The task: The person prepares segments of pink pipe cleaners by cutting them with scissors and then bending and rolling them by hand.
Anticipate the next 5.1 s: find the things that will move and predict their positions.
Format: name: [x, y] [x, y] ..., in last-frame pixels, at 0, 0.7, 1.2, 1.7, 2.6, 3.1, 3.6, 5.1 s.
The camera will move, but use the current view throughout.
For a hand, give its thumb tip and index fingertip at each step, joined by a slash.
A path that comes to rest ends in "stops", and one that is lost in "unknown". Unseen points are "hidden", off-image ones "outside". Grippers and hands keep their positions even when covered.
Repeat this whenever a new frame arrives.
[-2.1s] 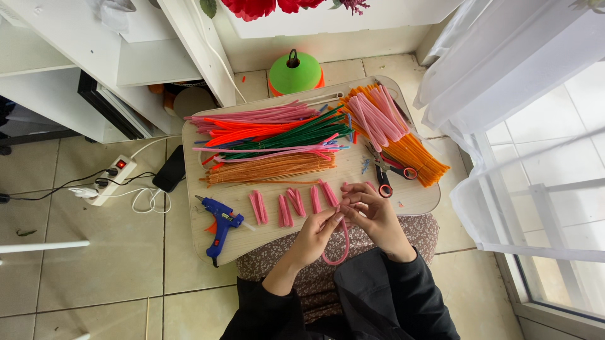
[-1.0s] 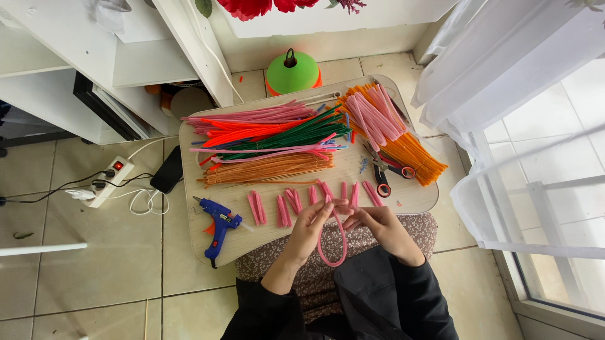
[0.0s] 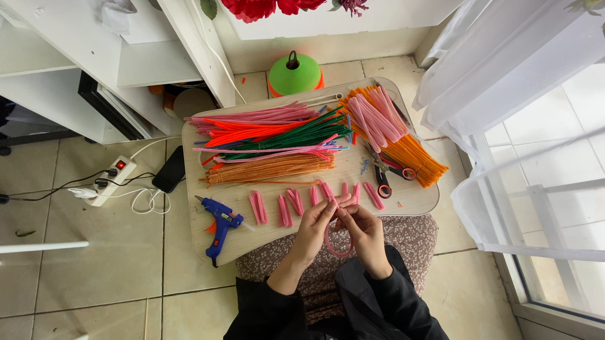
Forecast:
pink pipe cleaner: [337, 239] [334, 233] [337, 239] [337, 239] [341, 243] [341, 214] [338, 212] [343, 184]
black and orange scissors: [386, 170] [386, 170] [386, 170] [386, 170] [386, 170] [386, 170] [386, 170] [354, 231]
left hand: [336, 201]/[350, 194] [336, 198]/[348, 196] [341, 199]/[341, 216] [342, 200]/[349, 215] [346, 203]/[342, 221] [347, 183]/[348, 204] [339, 174]/[350, 178] [350, 156]/[365, 158]
right hand: [339, 210]/[335, 216] [340, 207]/[324, 208] [338, 208]/[331, 215] [337, 209]/[329, 224] [342, 214]/[334, 221] [347, 224]/[336, 231] [353, 222]/[335, 221] [348, 248]/[347, 237]

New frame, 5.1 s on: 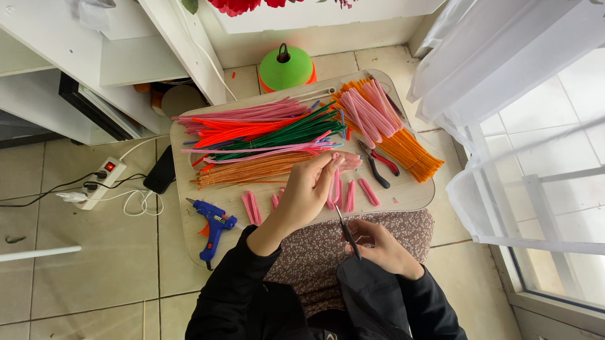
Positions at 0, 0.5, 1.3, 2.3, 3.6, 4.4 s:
pink pipe cleaner: [335, 187] [358, 202] [365, 215] [362, 213] [330, 210] [339, 216]
black and orange scissors: [348, 234] [355, 219] [360, 204] [359, 203] [393, 165] [392, 169]
left hand: [342, 159]/[357, 159] [367, 196]/[383, 199] [366, 245]/[386, 246] [366, 255]/[385, 256] [308, 177]/[319, 168] [333, 197]/[345, 184]
right hand: [343, 249]/[341, 237] [348, 218]/[347, 226] [355, 217]/[351, 209] [352, 215]/[350, 217] [404, 171]/[409, 165] [346, 206]/[354, 202]

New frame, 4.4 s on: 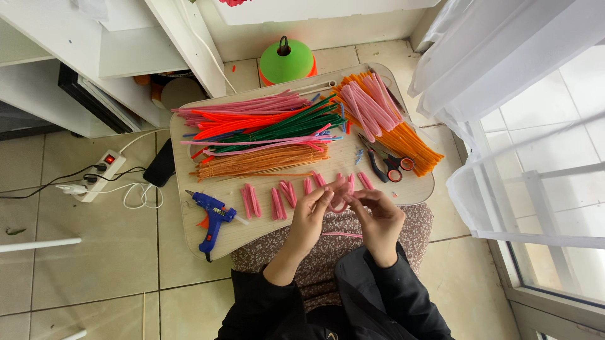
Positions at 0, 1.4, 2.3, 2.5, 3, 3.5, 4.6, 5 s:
pink pipe cleaner: [337, 209] [343, 207] [334, 194] [333, 196] [340, 197] [340, 227] [351, 235] [402, 195]
pink pipe cleaner segment: [341, 234] [341, 234] [341, 234] [341, 234] [341, 234] [341, 234] [341, 234] [352, 241]
left hand: [332, 190]/[344, 176] [345, 193]/[360, 201] [332, 182]/[348, 176] [332, 184]/[347, 177] [337, 194]/[344, 186] [331, 225]/[331, 224] [329, 243]/[329, 241] [318, 243]/[319, 232]
right hand: [345, 199]/[353, 195] [337, 206]/[338, 200] [334, 206]/[337, 198] [334, 206]/[334, 199] [343, 209]/[342, 203] [356, 232]/[348, 226] [364, 234]/[359, 232] [414, 196]/[414, 192]

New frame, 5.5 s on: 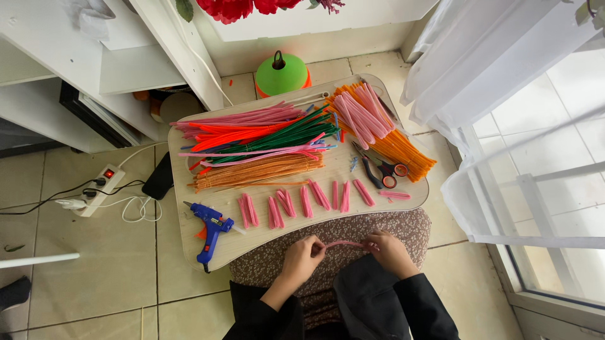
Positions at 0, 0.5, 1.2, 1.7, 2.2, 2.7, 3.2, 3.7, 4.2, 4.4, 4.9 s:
pink pipe cleaner segment: [344, 243] [332, 237] [325, 212] [324, 227] [326, 229] [326, 227] [321, 224] [325, 222] [329, 224] [331, 223] [326, 215]
left hand: [324, 250]/[322, 250] [302, 227]/[304, 226] [313, 211]/[305, 199] [330, 215]/[326, 204] [332, 215]/[328, 205] [331, 218]/[320, 211] [328, 214]/[314, 209] [332, 215]/[313, 215] [331, 209]/[309, 213] [337, 210]/[313, 215] [327, 203]/[302, 212]
right hand: [365, 246]/[364, 247] [357, 239]/[355, 236] [366, 205]/[358, 199] [329, 221]/[332, 218] [330, 222]/[332, 219] [330, 223]/[332, 219] [324, 222]/[328, 218] [327, 224]/[332, 219] [335, 214]/[323, 217] [335, 219]/[328, 219] [336, 220]/[328, 223]

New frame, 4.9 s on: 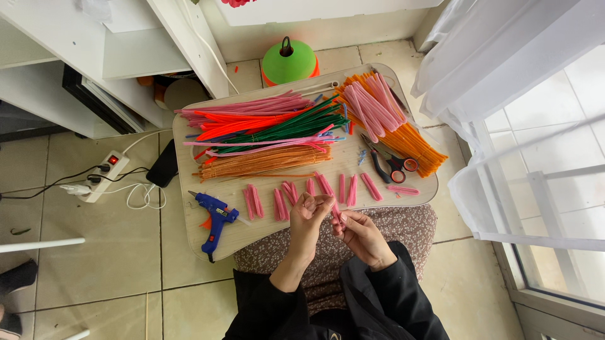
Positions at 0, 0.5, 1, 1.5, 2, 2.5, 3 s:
pink pipe cleaner segment: [337, 213] [335, 209] [337, 198] [340, 208] [341, 212] [342, 215] [414, 193]
left hand: [334, 198]/[309, 207] [329, 195]/[306, 210] [343, 208]/[327, 184] [341, 202]/[340, 196] [339, 203]/[338, 202] [339, 209]/[337, 206] [319, 211]/[319, 206]
right hand: [342, 215]/[334, 217] [343, 215]/[336, 213] [343, 215]/[345, 208] [342, 221]/[347, 211] [346, 219]/[346, 218] [351, 224]/[349, 223] [413, 194]/[416, 189]

